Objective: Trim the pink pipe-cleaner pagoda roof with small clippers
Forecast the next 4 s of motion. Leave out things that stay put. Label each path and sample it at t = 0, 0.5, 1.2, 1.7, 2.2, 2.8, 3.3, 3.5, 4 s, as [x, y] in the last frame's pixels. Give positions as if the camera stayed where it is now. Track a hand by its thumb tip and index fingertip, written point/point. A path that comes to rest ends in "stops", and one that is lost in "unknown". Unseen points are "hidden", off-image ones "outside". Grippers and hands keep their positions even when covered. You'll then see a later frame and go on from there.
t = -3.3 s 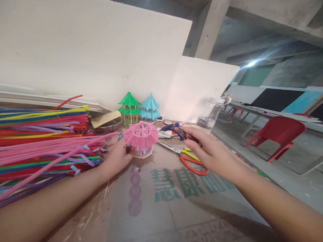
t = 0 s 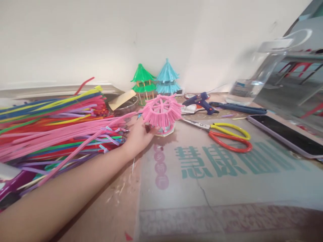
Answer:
left hand: [161, 126]/[161, 117] [157, 124]/[157, 120] [152, 124]/[157, 115] [152, 123]/[156, 116] [152, 124]/[157, 116] stops

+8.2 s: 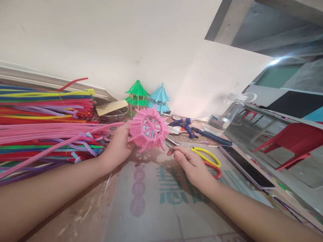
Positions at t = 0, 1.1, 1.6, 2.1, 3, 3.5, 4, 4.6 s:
left hand: [136, 138]/[141, 131] [137, 137]/[141, 137] [137, 138]/[141, 139] [136, 138]/[141, 137] [136, 138]/[141, 135] [138, 138]/[144, 132] [138, 137]/[141, 134] [139, 137]/[145, 134]

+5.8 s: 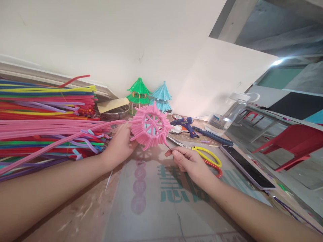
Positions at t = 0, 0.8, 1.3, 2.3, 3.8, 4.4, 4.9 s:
small metal clippers: [170, 148] [169, 148] [170, 147] [172, 144] [175, 142] [175, 143] [180, 152]
right hand: [170, 150]/[165, 158] [168, 151]/[164, 158] [169, 150]/[165, 158] [170, 150]/[165, 154] [181, 142]/[170, 149] [178, 143]/[170, 149] [171, 153]/[176, 147]

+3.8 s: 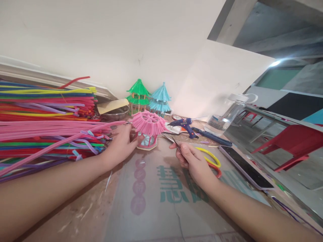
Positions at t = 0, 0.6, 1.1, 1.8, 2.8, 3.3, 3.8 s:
pink pipe-cleaner pagoda: hidden [150, 131] [153, 131] [156, 133] stops
small metal clippers: [174, 143] [175, 144] [180, 153] [183, 152] [183, 156] [185, 151] [185, 148]
right hand: [180, 142]/[170, 150] [177, 144]/[170, 150] [171, 153]/[175, 148] [174, 151]/[175, 151] [171, 154]/[176, 149] [176, 151]/[175, 148] [177, 150]/[174, 154]

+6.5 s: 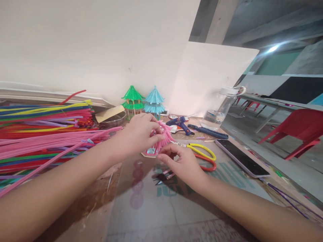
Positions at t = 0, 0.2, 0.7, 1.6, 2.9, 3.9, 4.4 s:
left hand: [162, 135]/[158, 139] [163, 136]/[156, 140] [162, 137]/[156, 140] [164, 137]/[157, 140] [163, 135]/[156, 139] [134, 149]/[131, 145] [146, 151]/[145, 147]
right hand: [155, 154]/[160, 158] [156, 154]/[164, 156] [159, 151]/[162, 157] [158, 153]/[164, 159] [164, 148]/[160, 153] [163, 154]/[162, 154] [160, 159]/[160, 162]

